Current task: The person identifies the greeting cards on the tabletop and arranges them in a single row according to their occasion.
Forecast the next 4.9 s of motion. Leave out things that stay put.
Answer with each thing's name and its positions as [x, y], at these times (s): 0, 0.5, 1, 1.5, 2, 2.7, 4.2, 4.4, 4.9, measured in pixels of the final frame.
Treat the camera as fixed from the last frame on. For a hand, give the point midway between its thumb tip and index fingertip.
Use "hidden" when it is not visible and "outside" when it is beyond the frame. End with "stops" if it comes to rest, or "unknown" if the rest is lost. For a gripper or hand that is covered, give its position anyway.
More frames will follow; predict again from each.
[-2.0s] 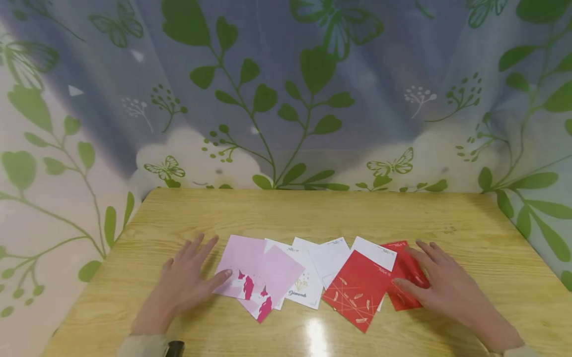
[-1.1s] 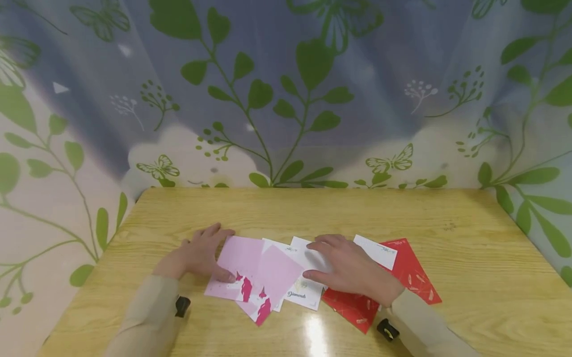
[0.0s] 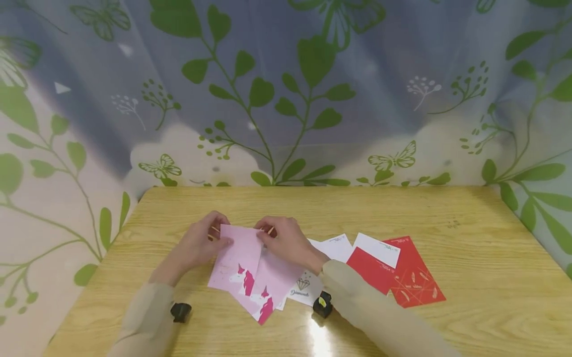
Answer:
pink unicorn greeting card: [236, 258] [221, 231] [203, 213] [188, 206] [184, 205] [181, 208] stops
left hand: [232, 230] [207, 245] [192, 228] [177, 221] [174, 218] [170, 221] [257, 264] [261, 274] [261, 280]
right hand: [259, 230] [252, 210] [224, 213] [207, 210] [202, 229] [198, 220] [277, 221] [284, 226] [294, 241]

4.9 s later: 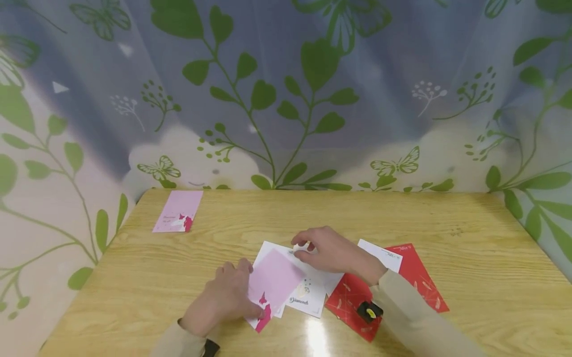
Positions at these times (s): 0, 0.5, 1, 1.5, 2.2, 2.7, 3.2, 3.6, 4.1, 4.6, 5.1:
pink unicorn greeting card: [270, 287] [271, 286] [269, 265] [279, 252] [260, 225] [245, 217] [230, 211] [221, 208] [220, 210] [220, 211] [216, 209]
left hand: [260, 287] [258, 280] [255, 258] [261, 250] [243, 238] [231, 231] [217, 225] [207, 221] [208, 227] [206, 225] [204, 224]
right hand: [294, 247] [301, 254] [302, 248] [299, 247] [280, 223] [267, 212] [251, 215] [241, 212] [235, 213] [233, 220] [233, 224]

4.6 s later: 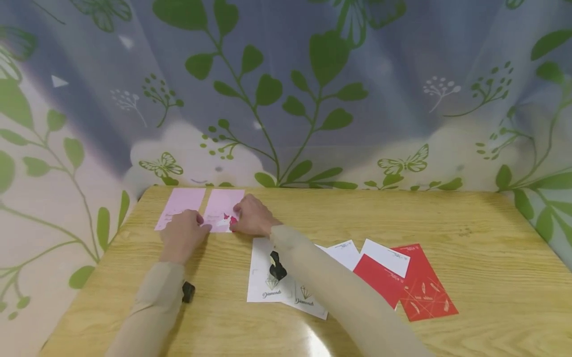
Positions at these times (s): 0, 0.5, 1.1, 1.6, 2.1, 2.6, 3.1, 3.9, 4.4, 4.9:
left hand: [209, 224] [207, 222] [204, 223] [204, 222] [214, 212] [237, 219] [262, 243] [264, 251] stops
right hand: [237, 219] [236, 223] [233, 217] [232, 216] [240, 207] [268, 211] [288, 233] [291, 247] [289, 241] [286, 235]

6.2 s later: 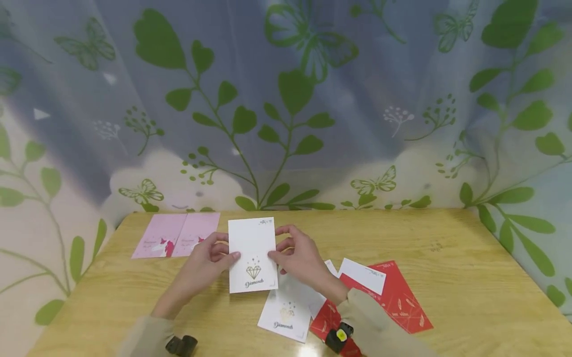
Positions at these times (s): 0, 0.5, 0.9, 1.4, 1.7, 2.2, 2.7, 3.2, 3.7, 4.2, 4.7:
white diamond greeting card: [253, 255] [256, 243] [253, 231] [239, 230] stops
left hand: [240, 244] [242, 250] [236, 246] [224, 244] [221, 243] [217, 246] [219, 247] [221, 247] [223, 243] stops
right hand: [272, 240] [277, 235] [272, 232] [257, 231] [255, 230] [254, 230] [255, 231] [257, 228] stops

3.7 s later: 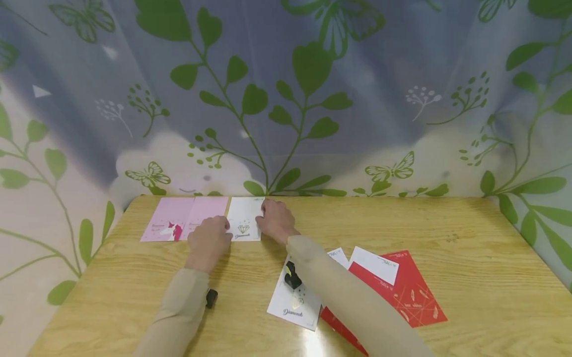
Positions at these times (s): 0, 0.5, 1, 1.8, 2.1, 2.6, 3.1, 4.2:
white diamond greeting card: [293, 295] [293, 295] [293, 295] [293, 295] [298, 289] [297, 288] [298, 282] [297, 238]
left hand: [231, 230] [230, 229] [231, 228] [284, 253] [293, 256] [294, 260] [279, 255] [269, 218]
right hand: [263, 214] [263, 213] [265, 212] [298, 236] [309, 245] [314, 248] [316, 249] [313, 231]

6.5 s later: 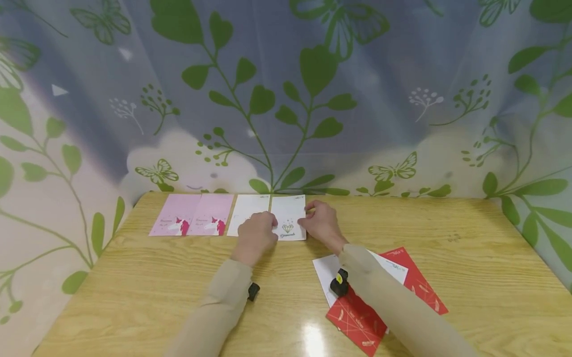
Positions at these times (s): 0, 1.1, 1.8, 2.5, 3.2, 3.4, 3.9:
red greeting card with gold wheat pattern: [358, 318] [358, 318] [358, 318] [364, 308] [369, 307] stops
left hand: [276, 228] [275, 229] [302, 237] [337, 282] [347, 279] [347, 280] [353, 282]
right hand: [301, 214] [300, 215] [338, 246] [376, 283] [376, 282] [376, 281] [375, 276]

